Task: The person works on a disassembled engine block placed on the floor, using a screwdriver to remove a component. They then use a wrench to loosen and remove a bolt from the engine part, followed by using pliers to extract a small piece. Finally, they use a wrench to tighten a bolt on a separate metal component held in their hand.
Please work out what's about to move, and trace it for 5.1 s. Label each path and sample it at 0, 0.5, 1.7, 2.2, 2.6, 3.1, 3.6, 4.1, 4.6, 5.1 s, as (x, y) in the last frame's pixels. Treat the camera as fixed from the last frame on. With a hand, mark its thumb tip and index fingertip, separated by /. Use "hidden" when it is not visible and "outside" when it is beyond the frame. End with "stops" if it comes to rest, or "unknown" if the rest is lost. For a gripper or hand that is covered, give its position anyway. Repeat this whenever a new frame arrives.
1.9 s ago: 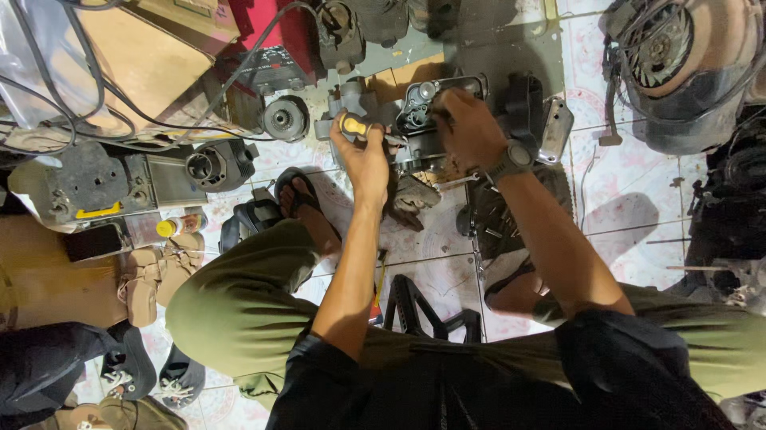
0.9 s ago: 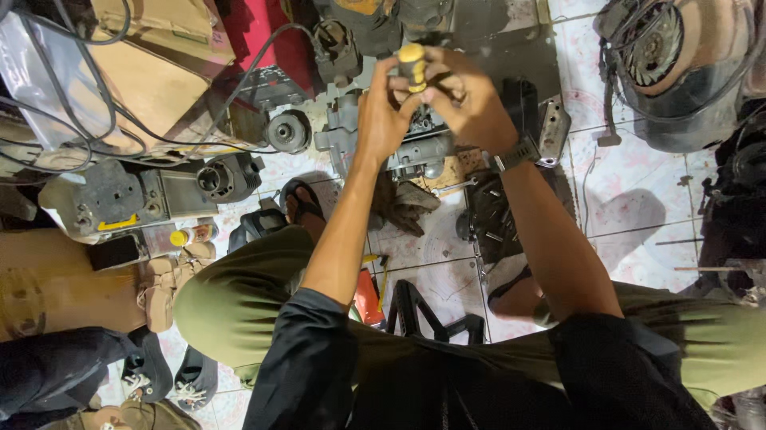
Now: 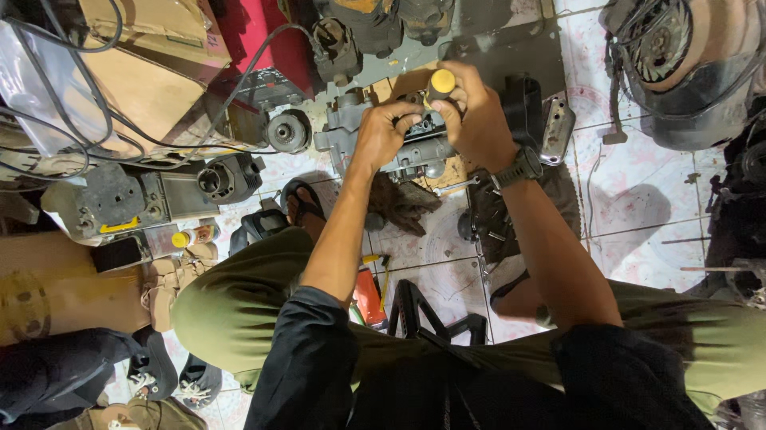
yellow and black screwdriver: (442, 87) (432, 94) (433, 94) (436, 91) (431, 93) (434, 97) (431, 94) (431, 98) (428, 93) (431, 99)
right hand: (436, 106)/(439, 73) (428, 114)/(440, 84) (419, 122)/(443, 98) (420, 116)/(444, 97) (430, 110)/(433, 102) (418, 114)/(437, 95) (418, 117)/(440, 96) (421, 116)/(442, 101) (432, 108)/(439, 101) (424, 111)/(430, 97)

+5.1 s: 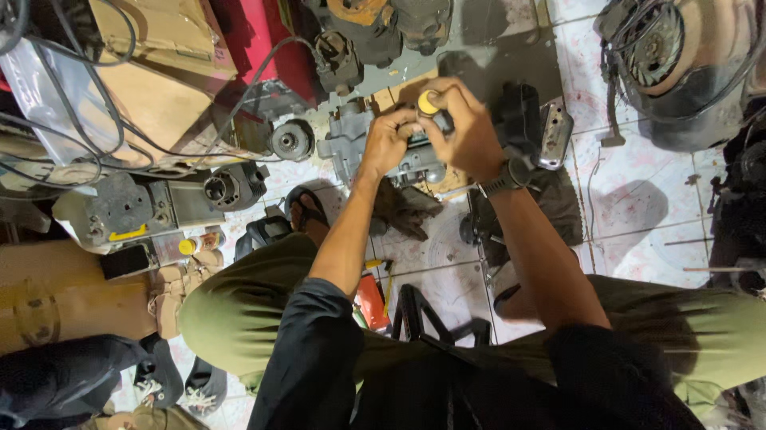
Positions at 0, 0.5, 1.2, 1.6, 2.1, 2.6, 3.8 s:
yellow and black screwdriver: (429, 105) (422, 107) (552, 146) (563, 193) (552, 206) hidden (540, 217)
left hand: (418, 128)/(428, 127) (430, 130)/(435, 128) (529, 184)/(522, 183) (489, 205)/(488, 203) (491, 222)/(490, 222) (485, 212)/(484, 208) (458, 146)/(456, 130)
right hand: (423, 117)/(428, 103) (424, 125)/(431, 88) (534, 162)/(556, 136) (546, 190)/(563, 189) (545, 209)/(559, 194) (521, 198)/(523, 199) (493, 154)/(492, 148)

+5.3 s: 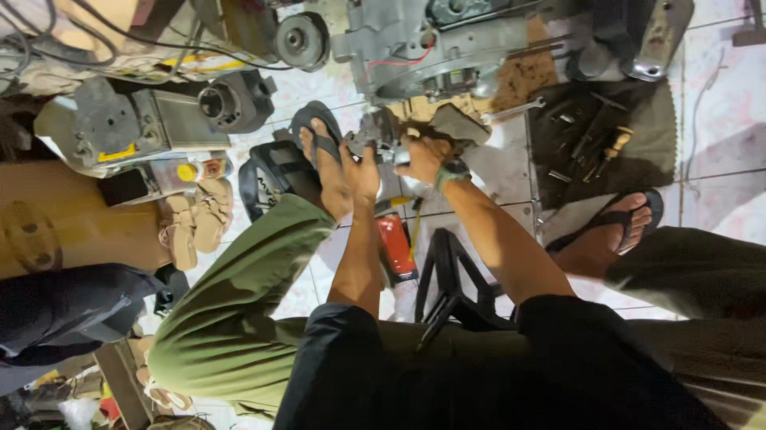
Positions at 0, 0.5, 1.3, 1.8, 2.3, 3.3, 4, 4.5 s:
small grey metal engine component: (369, 135) (392, 134) (393, 129) (394, 116) stops
domed silver metal cap: (402, 158) (432, 162) (431, 166) (431, 166) (431, 166) hidden hidden hidden
left hand: (368, 140)/(348, 134) (402, 135)/(378, 122) (399, 129)/(381, 119) (402, 116)/(380, 118) (387, 100)/(376, 107) (373, 113)/(386, 109) stops
right hand: (388, 175)/(411, 164) (420, 183)/(434, 158) (412, 127)/(414, 121) (409, 114)/(413, 119) (421, 119)/(410, 124) (400, 122)/(407, 116) (403, 115)/(405, 118) (406, 113)/(403, 117)

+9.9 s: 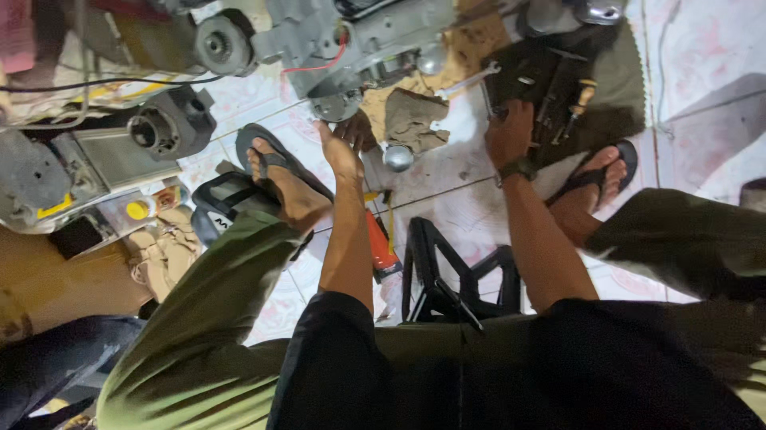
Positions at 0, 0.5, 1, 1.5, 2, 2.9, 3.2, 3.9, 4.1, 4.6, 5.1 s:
domed silver metal cap: (399, 156) (399, 156) (399, 156) (399, 156) (399, 156) (353, 152) (286, 117) (265, 90) stops
dirty brown rag: (415, 119) (415, 119) (415, 119) (418, 119) (449, 130) (457, 122) stops
left hand: (313, 117)/(323, 114) (358, 123)/(367, 121) (361, 128)/(370, 136) (401, 131)/(408, 124) (459, 156)/(472, 142) (368, 175)/(350, 149) (302, 122)/(268, 111) (294, 110)/(298, 113) (316, 115)/(310, 112) stops
right hand: (502, 110)/(510, 104) (536, 70)/(531, 59) (545, 71)/(542, 48) (539, 53)/(550, 60) (462, 65)/(465, 57) (350, 112)/(352, 113) (350, 109)/(350, 110) (354, 107)/(352, 107) (353, 108)/(351, 107) (355, 104)/(350, 103) (352, 110)/(347, 112)

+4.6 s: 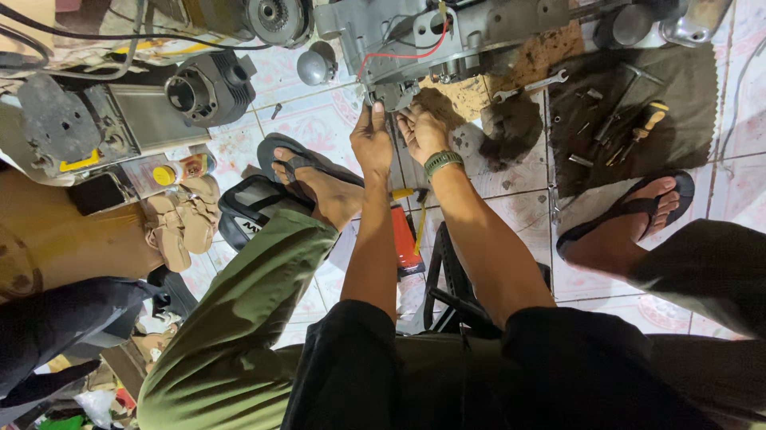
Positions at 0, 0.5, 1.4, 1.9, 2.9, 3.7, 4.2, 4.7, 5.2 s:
dark T-handle socket wrench: (625, 96) (625, 96) (625, 96) (625, 96) (625, 96) (672, 81) (455, 118) (419, 125) (414, 127)
left hand: (380, 95)/(370, 89) (379, 97)/(370, 92) (380, 97)/(370, 91) (380, 95)/(370, 89) (383, 92)/(372, 89) (446, 129)/(449, 129) (444, 136)/(447, 135) (429, 145)/(433, 147) (425, 148)/(432, 155)
right hand: (410, 94)/(403, 92) (406, 100)/(400, 100) (408, 100)/(408, 100) (406, 101)/(401, 98) (413, 107)/(405, 111) (653, 86)/(692, 96) (431, 135)/(444, 108) (404, 120)/(413, 110) (399, 121)/(413, 114)

